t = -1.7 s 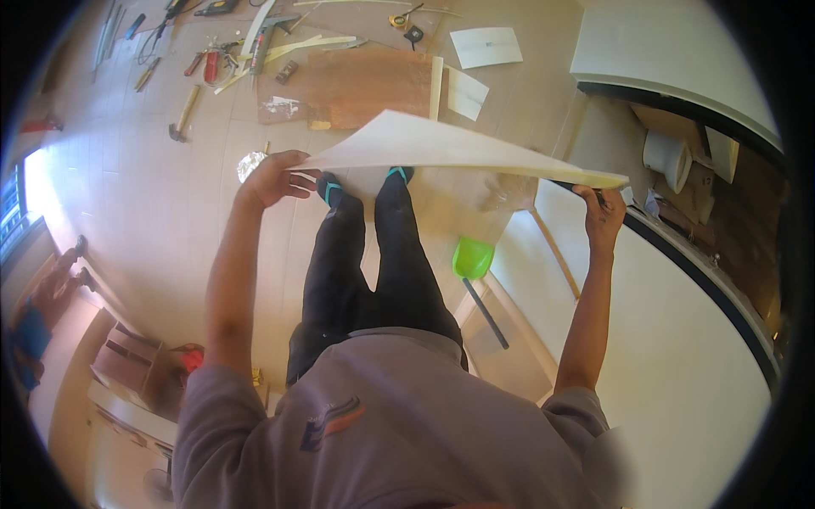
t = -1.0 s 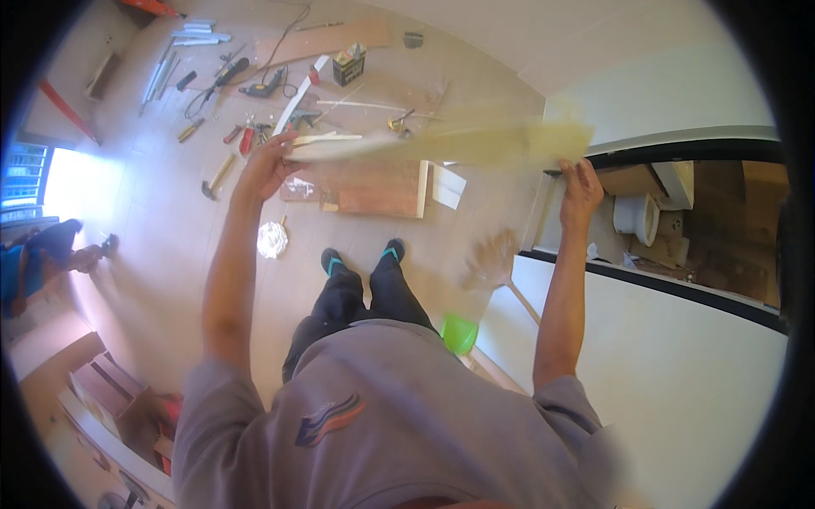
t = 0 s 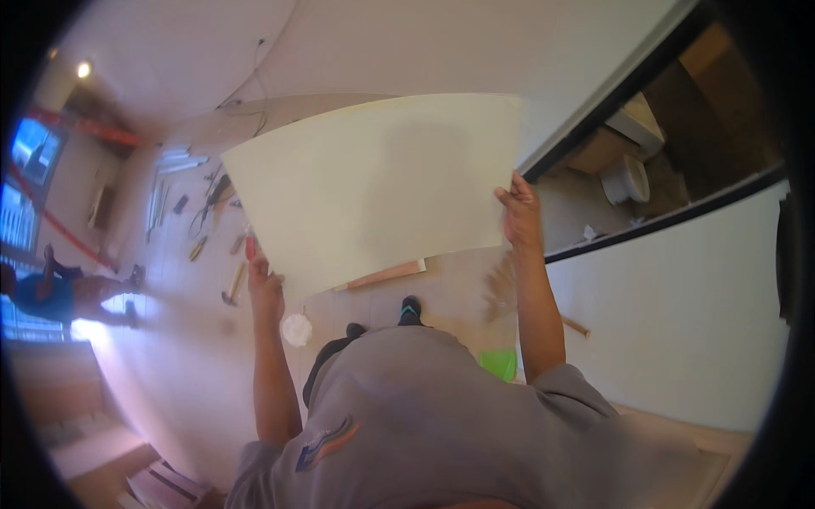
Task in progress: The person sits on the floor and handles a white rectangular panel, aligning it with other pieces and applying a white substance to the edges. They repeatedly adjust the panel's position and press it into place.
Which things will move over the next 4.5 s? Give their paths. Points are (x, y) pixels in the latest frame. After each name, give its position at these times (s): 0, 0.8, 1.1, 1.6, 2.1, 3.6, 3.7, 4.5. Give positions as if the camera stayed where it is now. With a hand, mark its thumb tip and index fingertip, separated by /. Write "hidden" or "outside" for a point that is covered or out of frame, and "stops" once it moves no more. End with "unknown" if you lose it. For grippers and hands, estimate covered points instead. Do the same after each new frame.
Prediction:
large glossy white laminate sheet: (386, 185) (383, 197) (382, 210) (386, 230) (399, 332) (399, 260) (396, 251) (438, 222)
left hand: (281, 280)/(270, 255) (278, 251)/(272, 230) (269, 237)/(267, 219) (276, 264)/(273, 253) (310, 346)/(305, 340) (332, 289)/(330, 290) (333, 284)/(331, 286) (412, 237)/(399, 225)
right hand: (497, 189)/(503, 166) (511, 192)/(515, 180) (498, 181)/(502, 169) (498, 212)/(500, 202) (483, 294)/(486, 291) (456, 230)/(459, 235) (453, 213)/(455, 217) (437, 210)/(428, 209)

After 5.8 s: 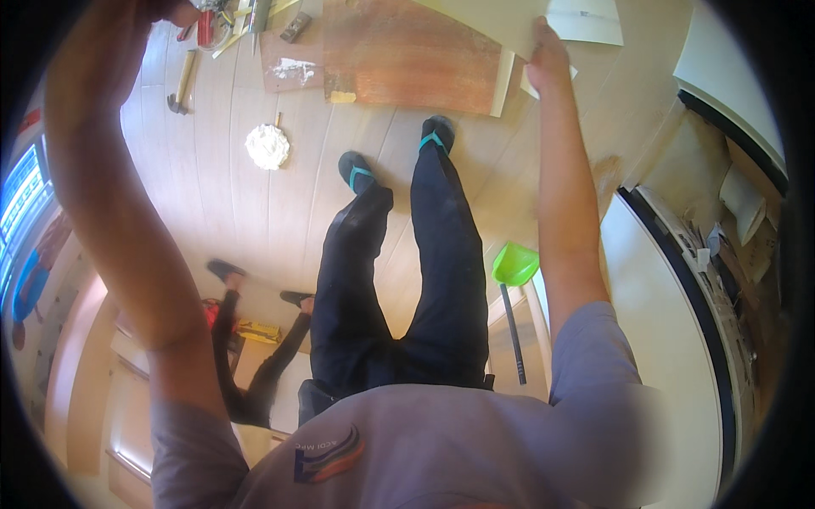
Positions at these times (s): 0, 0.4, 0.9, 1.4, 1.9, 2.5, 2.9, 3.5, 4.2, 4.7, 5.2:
large glossy white laminate sheet: (490, 15) (401, 39) (412, 59) (409, 53) (414, 52) (422, 51) (442, 58) (434, 54) (431, 44) (419, 37) (425, 47)
right hand: (543, 21)/(533, 16) (546, 63)/(552, 58) (510, 92)/(512, 89) (507, 89)/(511, 84) (499, 91)/(504, 90) (518, 96)/(523, 93) (540, 124)/(543, 122) (533, 118)/(537, 115) (555, 115)/(558, 112) (544, 97)/(550, 93) (534, 89)/(538, 87)

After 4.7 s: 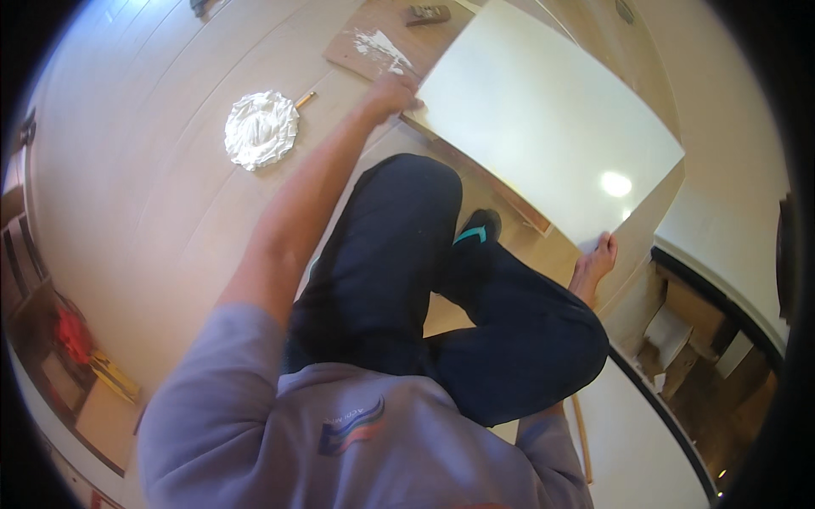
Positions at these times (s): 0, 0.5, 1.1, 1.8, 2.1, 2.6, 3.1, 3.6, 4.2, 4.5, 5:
large glossy white laminate sheet: (550, 121) (535, 133) (531, 145) (530, 145) (531, 145) (520, 151) (518, 157) (512, 175) (510, 182) (512, 182) (515, 174)
left hand: (420, 105)/(413, 101) (413, 100)/(407, 99) (411, 100)/(405, 101) (412, 102)/(403, 103) (411, 101)/(398, 99) (397, 96)/(385, 94) (395, 95)/(383, 94) (392, 91)/(379, 87) (403, 98)/(393, 95) (409, 102)/(402, 100) (408, 94)/(401, 90)
right hand: (605, 233)/(608, 230) (587, 223)/(589, 222) (581, 223)/(583, 222) (580, 224)/(582, 222) (580, 224)/(582, 223) (583, 222)/(586, 221) (582, 223)/(585, 222) stops

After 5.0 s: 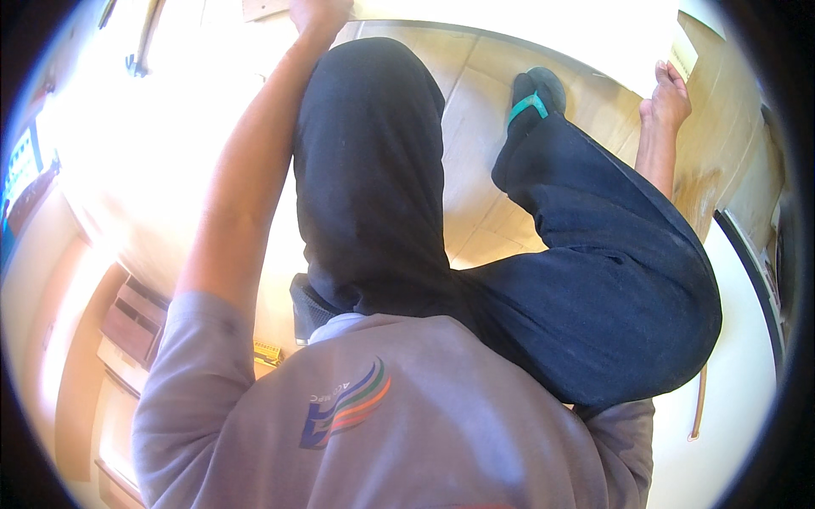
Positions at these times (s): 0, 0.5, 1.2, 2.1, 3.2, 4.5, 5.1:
large glossy white laminate sheet: (525, 13) (531, 10) outside outside outside outside outside
left hand: (337, 1)/(331, 2) outside/(341, 1) outside/(350, 1) (360, 29)/(341, 9) (364, 30)/(345, 15) outside outside
right hand: (657, 63)/(661, 62) (659, 67)/(664, 67) (661, 72)/(665, 73) (665, 70)/(668, 70) (669, 110)/(674, 105) (666, 106)/(670, 104) (662, 108)/(664, 105)

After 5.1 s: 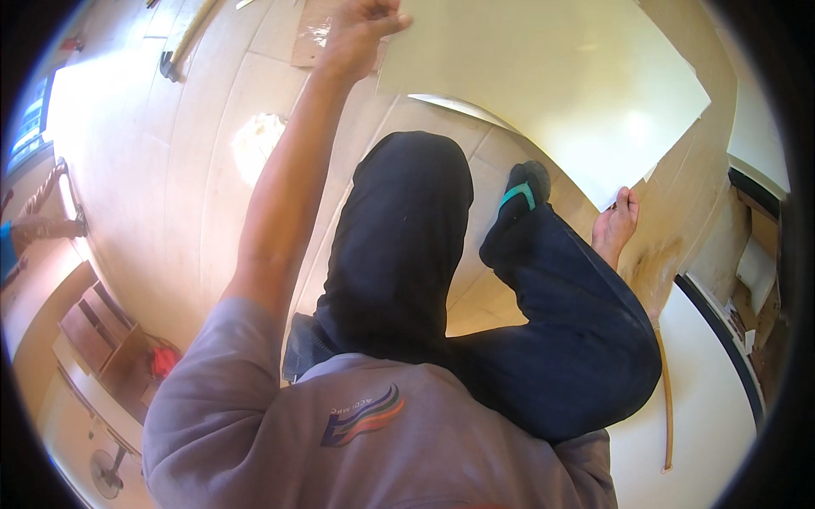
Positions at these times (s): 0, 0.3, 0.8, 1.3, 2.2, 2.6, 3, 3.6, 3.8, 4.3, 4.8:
left hand: (401, 18)/(401, 11) outside (387, 33)/(391, 6) (368, 50)/(374, 34) (377, 56)/(373, 42) (380, 59)/(375, 47) (379, 59)/(375, 47) (378, 59)/(372, 48) stops
right hand: (624, 190)/(626, 187) (643, 186)/(645, 183) (650, 160)/(655, 158) (641, 171)/(647, 170) (645, 170)/(652, 170) (645, 172)/(651, 172) (644, 172)/(651, 172) (642, 168)/(649, 168) stops

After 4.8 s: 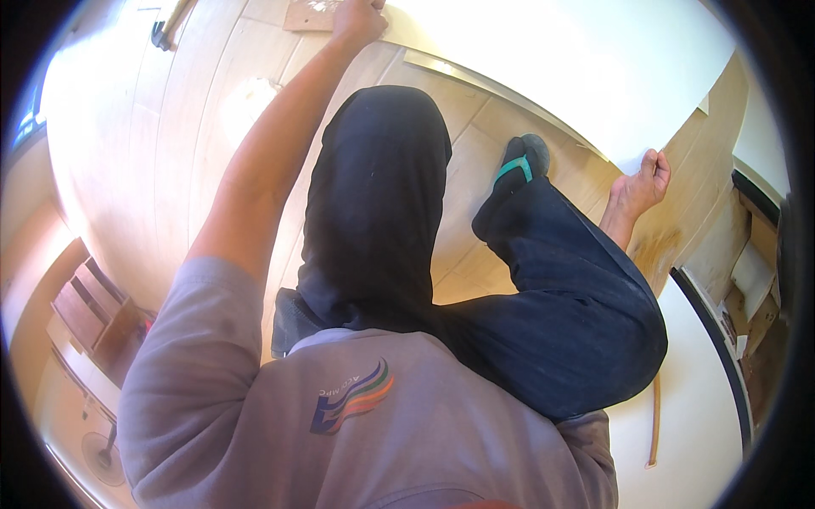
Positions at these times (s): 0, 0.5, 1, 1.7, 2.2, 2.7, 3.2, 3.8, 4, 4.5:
large glossy white laminate sheet: (560, 47) (565, 44) (564, 26) (566, 23) (560, 30) (565, 38) (559, 27) (564, 20) (563, 18) (560, 30)
left hand: (373, 18)/(373, 9) (381, 20)/(379, 11) (378, 25)/(379, 14) (382, 23)/(383, 16) (385, 32)/(385, 16) (391, 35)/(392, 18) (391, 42)/(393, 25) (414, 9)/outside stops

